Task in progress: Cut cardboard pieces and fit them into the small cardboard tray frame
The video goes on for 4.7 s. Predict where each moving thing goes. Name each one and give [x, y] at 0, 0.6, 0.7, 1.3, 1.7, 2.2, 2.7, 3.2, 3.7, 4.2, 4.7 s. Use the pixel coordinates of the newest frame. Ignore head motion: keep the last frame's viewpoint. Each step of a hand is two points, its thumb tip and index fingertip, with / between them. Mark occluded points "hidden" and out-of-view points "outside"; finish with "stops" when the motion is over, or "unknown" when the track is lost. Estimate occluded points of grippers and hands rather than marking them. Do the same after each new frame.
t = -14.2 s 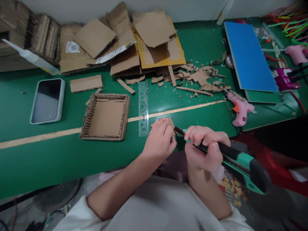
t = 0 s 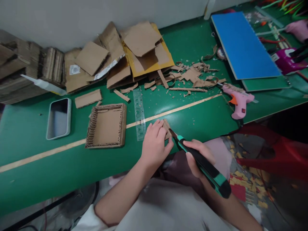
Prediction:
black and green utility knife: [202, 164] [200, 167] [200, 168] [198, 171] [198, 173] [203, 183] [189, 131] [176, 120] [158, 113] stops
small square cardboard piece with layered edge: [164, 130] [164, 130] [164, 130] [165, 130] [165, 130] [165, 131] [152, 127] [130, 118] [133, 115] [138, 116] [138, 116]
left hand: [169, 138]/[168, 132] [169, 138]/[169, 134] [169, 138]/[169, 133] [169, 138]/[169, 133] [169, 138]/[169, 134] [168, 138]/[167, 135] [156, 136]/[157, 118] [143, 129]/[117, 108] [143, 127]/[121, 108] [146, 128]/[121, 103] [146, 129]/[119, 105]
right hand: [188, 153]/[185, 143] [187, 157]/[186, 146] [187, 158]/[186, 147] [186, 160]/[185, 149] [187, 162]/[186, 152] [191, 171]/[188, 162] [193, 126]/[181, 117] [182, 113]/[171, 105] [138, 110]/[142, 113] [142, 110]/[144, 114] [140, 110]/[143, 112]

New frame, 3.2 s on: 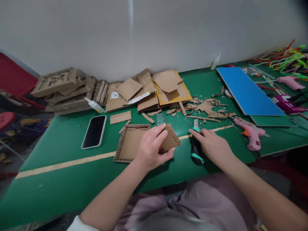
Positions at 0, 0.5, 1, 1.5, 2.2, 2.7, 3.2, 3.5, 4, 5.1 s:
black and green utility knife: [196, 144] [191, 138] stops
small square cardboard piece with layered edge: [169, 139] [168, 136] [171, 137] [171, 137] [162, 133] [166, 133] [170, 137] [169, 137] [169, 137] [165, 140]
left hand: [173, 148]/[169, 131] [172, 147]/[169, 131] [174, 148]/[167, 127] [174, 149]/[165, 128] [170, 142]/[153, 125] [169, 141]/[156, 123] [168, 141]/[167, 135] [169, 142]/[167, 136] [168, 143]/[167, 137] [169, 144]/[164, 132]
right hand: [201, 138]/[190, 130] [172, 132]/[173, 134] [175, 133]/[174, 136] [173, 133]/[173, 134] [168, 140]/[167, 128] [172, 137]/[167, 130] [175, 139]/[172, 125] [175, 139]/[171, 128] [173, 144]/[170, 130] [171, 140]/[170, 141]

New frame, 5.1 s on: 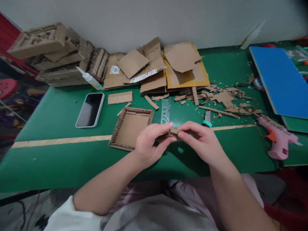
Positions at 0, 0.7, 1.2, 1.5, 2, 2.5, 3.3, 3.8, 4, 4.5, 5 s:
black and green utility knife: [205, 135] [205, 135] [205, 135] [205, 135] [205, 135] [205, 135] [235, 160] [216, 175] stops
small square cardboard piece with layered edge: [171, 134] [178, 144] [172, 136] [175, 139] [172, 132] [178, 131] [177, 140] [177, 139] [177, 141] [176, 147] [180, 144]
left hand: [175, 140]/[173, 124] [177, 140]/[177, 118] [173, 134]/[170, 115] [176, 138]/[178, 117] [176, 135]/[177, 122] [173, 132]/[176, 127] [183, 131]/[178, 135] [186, 131]/[178, 135] [187, 133]/[178, 137] [188, 141]/[181, 144] [186, 143]/[191, 136]
right hand: [178, 134]/[176, 134] [194, 143]/[188, 148] [185, 134]/[180, 121] [185, 130]/[181, 124] [185, 133]/[180, 129] [187, 138]/[187, 122] [235, 163]/[235, 143] [223, 186]/[214, 169] [221, 183]/[212, 166] [225, 185]/[213, 170] [225, 187]/[212, 171]

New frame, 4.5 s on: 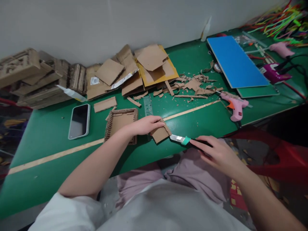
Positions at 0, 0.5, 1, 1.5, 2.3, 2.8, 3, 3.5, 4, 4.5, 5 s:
black and green utility knife: [195, 145] [195, 145] [193, 149] [194, 149] [190, 148] [186, 149] [183, 149] [177, 145] [181, 144] [184, 152] [188, 150]
small square cardboard piece with layered edge: [160, 132] [165, 130] [166, 130] [167, 129] [164, 130] [164, 130] [164, 130] [164, 130] [165, 131] [166, 132] [168, 129]
left hand: [167, 124]/[163, 129] [168, 128]/[171, 121] [167, 132]/[173, 125] [168, 132]/[173, 126] [81, 119]/[76, 114] [86, 119]/[84, 114] [97, 121]/[99, 115] [155, 145]/[148, 126] [165, 141]/[163, 133] [172, 139]/[170, 115] [176, 137]/[167, 113]
right hand: [202, 150]/[191, 141] [203, 152]/[190, 142] [199, 156]/[189, 145] [199, 155]/[189, 144] [196, 156]/[186, 144] [191, 157]/[184, 145] [187, 157]/[182, 145] [180, 152]/[177, 139] [185, 150]/[182, 138] [187, 153]/[182, 140] [190, 148]/[182, 136]

